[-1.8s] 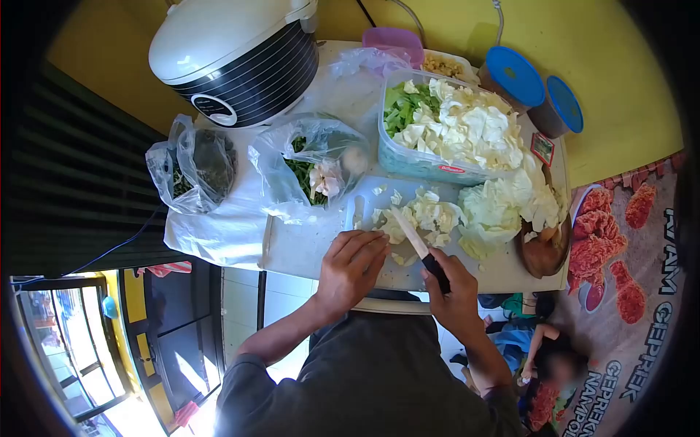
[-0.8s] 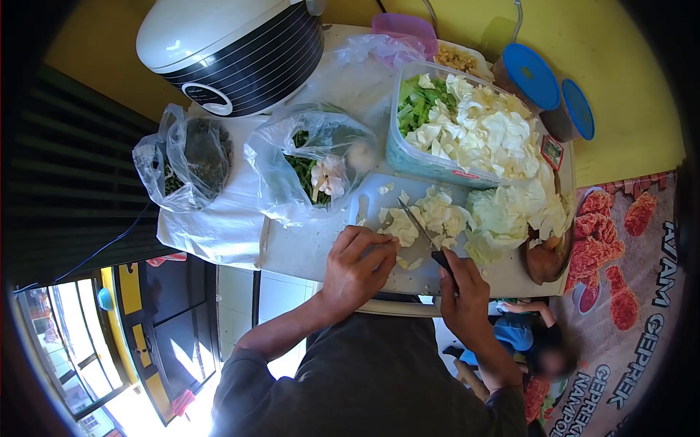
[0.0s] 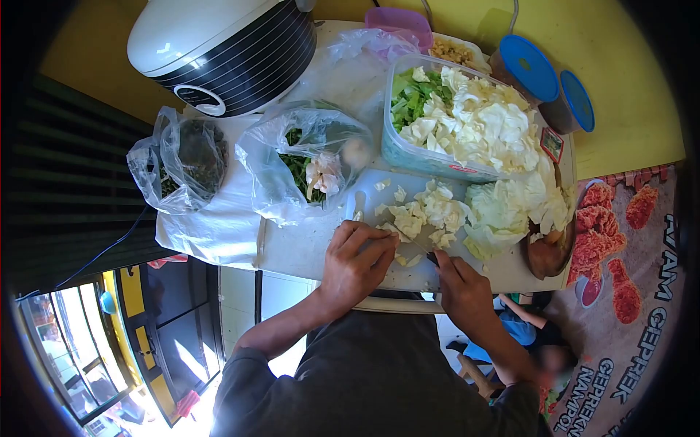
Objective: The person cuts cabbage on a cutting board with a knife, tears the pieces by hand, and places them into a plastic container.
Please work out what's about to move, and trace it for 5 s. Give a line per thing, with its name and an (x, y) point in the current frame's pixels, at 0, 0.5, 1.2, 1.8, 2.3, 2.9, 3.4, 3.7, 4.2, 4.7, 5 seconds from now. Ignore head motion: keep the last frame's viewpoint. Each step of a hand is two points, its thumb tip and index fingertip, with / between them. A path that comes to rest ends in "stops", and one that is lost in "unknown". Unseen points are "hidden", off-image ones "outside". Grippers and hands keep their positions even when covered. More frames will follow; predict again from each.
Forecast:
black-handled kitchen knife: (424, 250) (438, 253) (418, 252) (410, 260) (400, 250) (414, 254) (420, 257) (424, 256) (432, 236) (430, 211) (493, 116)
pale cabbage core piece: (392, 232) (398, 250) (380, 249) (386, 236) (377, 238) (380, 251) (381, 252) (332, 240) (317, 240) (304, 239) (304, 239)
left hand: (390, 245)/(394, 238) (387, 247)/(399, 228) (369, 258)/(370, 234) (379, 252)/(379, 239) (370, 249)/(371, 241) (369, 254)/(365, 240) (376, 260)/(370, 244) (338, 248)/(325, 231) (367, 237)/(364, 221) (405, 239)/(407, 231) (408, 210)/(405, 186)
right hand: (440, 275)/(437, 252) (461, 281)/(459, 261) (439, 291)/(438, 257) (428, 291)/(425, 264) (423, 277)/(416, 252) (441, 280)/(435, 258) (445, 281)/(439, 260) (448, 279)/(445, 260) (439, 265)/(445, 243) (419, 246)/(424, 238) (464, 159)/(469, 151)

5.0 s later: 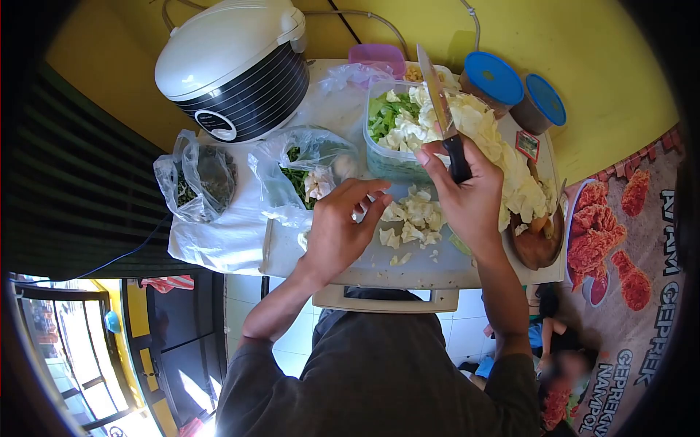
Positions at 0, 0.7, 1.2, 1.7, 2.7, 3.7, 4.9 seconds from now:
black-handled kitchen knife: (443, 114) (424, 215) (441, 216) (466, 173) (451, 163) (432, 206) (476, 172)
handful of chopped cabbage: (413, 213) (409, 229) (409, 226) (420, 212) (406, 180) (407, 209) (415, 200)
left hand: (388, 203)/(384, 183) (409, 248)/(404, 225) (406, 231)/(408, 219) (407, 218)/(415, 196) (403, 197)/(406, 161) (391, 220)/(395, 203) (396, 198)/(398, 187)
right hand: (424, 150)/(429, 145) (417, 242)/(422, 239) (418, 229)/(422, 229) (439, 208)/(430, 210) (416, 188)/(424, 170) (423, 215)/(418, 202) (429, 195)/(439, 187)

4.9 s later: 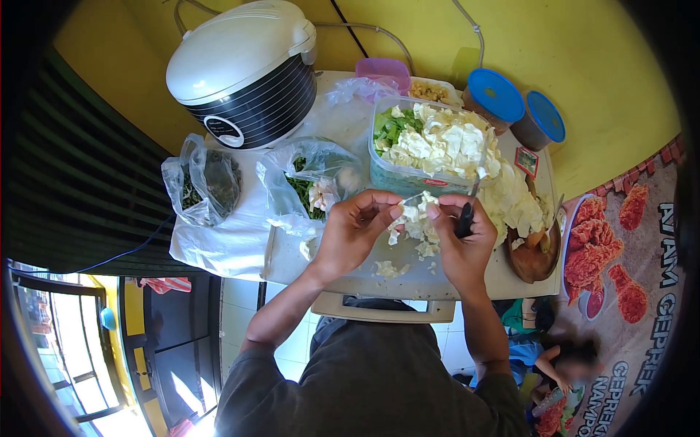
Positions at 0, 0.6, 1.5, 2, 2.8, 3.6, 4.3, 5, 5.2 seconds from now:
black-handled kitchen knife: (475, 188) (468, 137) (401, 250) (414, 230) (401, 249) (428, 228) (451, 231) (476, 221) (468, 232)
handful of chopped cabbage: (416, 213) (417, 137) hidden hidden hidden hidden hidden hidden hidden
left hand: (397, 211)/(400, 200) (396, 128)/(392, 117) (353, 235)/(354, 220) (334, 250)/(332, 242) (387, 260)/(388, 247) (386, 229)/(389, 214) (389, 224)/(398, 214) (404, 156)/(402, 145) (413, 147)/(419, 137)
right hand: (429, 209)/(440, 202) (438, 142)/(444, 140) (398, 273)/(405, 258) (399, 246)/(406, 242) (401, 268)/(410, 259) (413, 233)/(410, 226) (432, 236)/(428, 232) (455, 239)/(454, 225) (454, 241)/(458, 224)

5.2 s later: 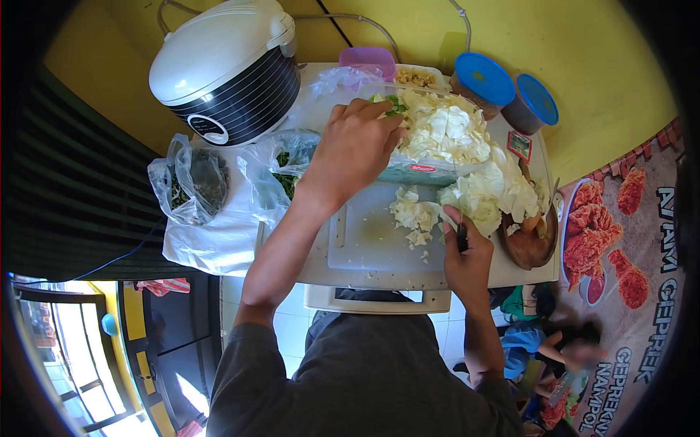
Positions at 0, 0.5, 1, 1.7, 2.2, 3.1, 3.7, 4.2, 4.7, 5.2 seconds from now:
black-handled kitchen knife: (459, 219) (458, 205) (472, 210) (436, 205) (437, 196) (393, 235) (394, 230) (405, 233) (397, 211) (396, 208)
crinkled cabbage chunk: (415, 214) (419, 217) (425, 221) (404, 225) (393, 229) (372, 217) (372, 219) (372, 214) (363, 213) (380, 224)
left hand: (397, 133)/(402, 123) (410, 230)/(411, 205) (411, 229)/(410, 202) (403, 214)/(409, 200) (386, 232)/(385, 214) (366, 226)/(364, 210) (364, 230)/(364, 213) (373, 224)/(372, 206) (365, 221)/(357, 209) (380, 232)/(376, 211)
right hand: (445, 228)/(449, 211) (437, 215)/(446, 204) (444, 212)/(452, 206) (410, 224)/(414, 204) (409, 225)/(411, 215) (407, 273)/(400, 238) (416, 267)/(402, 232) (415, 265)/(416, 233) (387, 242)/(399, 215) (386, 238)/(391, 227)

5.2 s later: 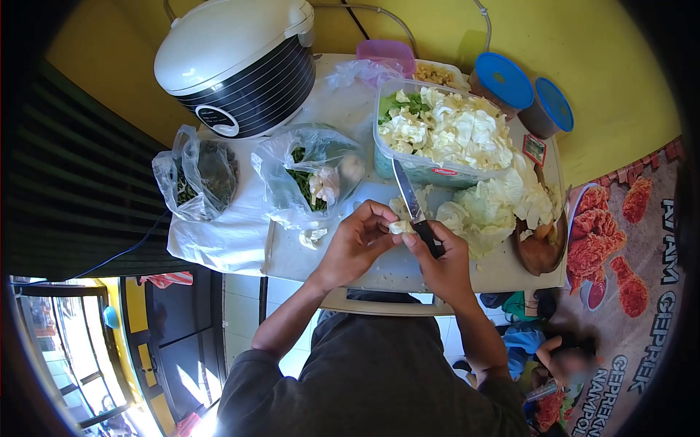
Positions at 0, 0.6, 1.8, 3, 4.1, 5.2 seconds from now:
black-handled kitchen knife: (416, 211) (429, 217) (452, 106) (456, 214) (433, 190) (494, 224)
crinkled cabbage chunk: (399, 227) (397, 246) (422, 134) hidden hidden hidden
left hand: (398, 235)/(395, 213) (394, 251)/(404, 234) (412, 144)/(418, 117) (415, 210)/(419, 189) (386, 197)/(395, 188) (414, 137)/(393, 137)
right hand: (405, 241)/(409, 230) (410, 249)/(410, 250) (436, 142)/(440, 131) (435, 218)/(439, 209) (410, 219)/(412, 201) (474, 226)/(479, 210)

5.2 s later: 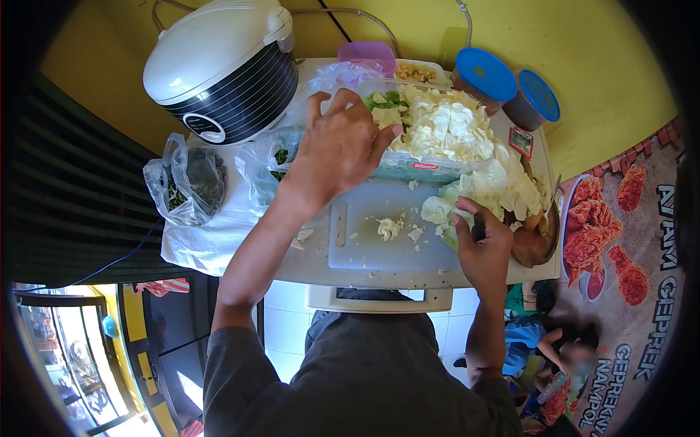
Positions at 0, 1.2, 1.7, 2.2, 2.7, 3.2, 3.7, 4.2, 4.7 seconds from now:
black-handled kitchen knife: (478, 216) (374, 215) (423, 135) (404, 198) (436, 117) (400, 233) (389, 231) (385, 230) (394, 241)
pale cabbage leaf piece: hidden (334, 210) (358, 216) (369, 224) (375, 214) (371, 224) (366, 211) (366, 210) (359, 215)
left hand: (390, 133)/(371, 134) (332, 217)/(324, 192) (356, 222)/(350, 211) (357, 229)/(353, 209) (361, 227)/(361, 220) (367, 237)/(357, 230) (364, 220)/(359, 198) (365, 228)/(363, 219) (365, 229)/(361, 218)
right hand: (458, 219)/(462, 203) (378, 238)/(386, 219) (402, 154)/(414, 123) (399, 218)/(403, 210) (410, 134)/(419, 110) (418, 268)/(413, 233) (404, 275)/(398, 233) (403, 272)/(392, 230) (417, 280)/(402, 242)

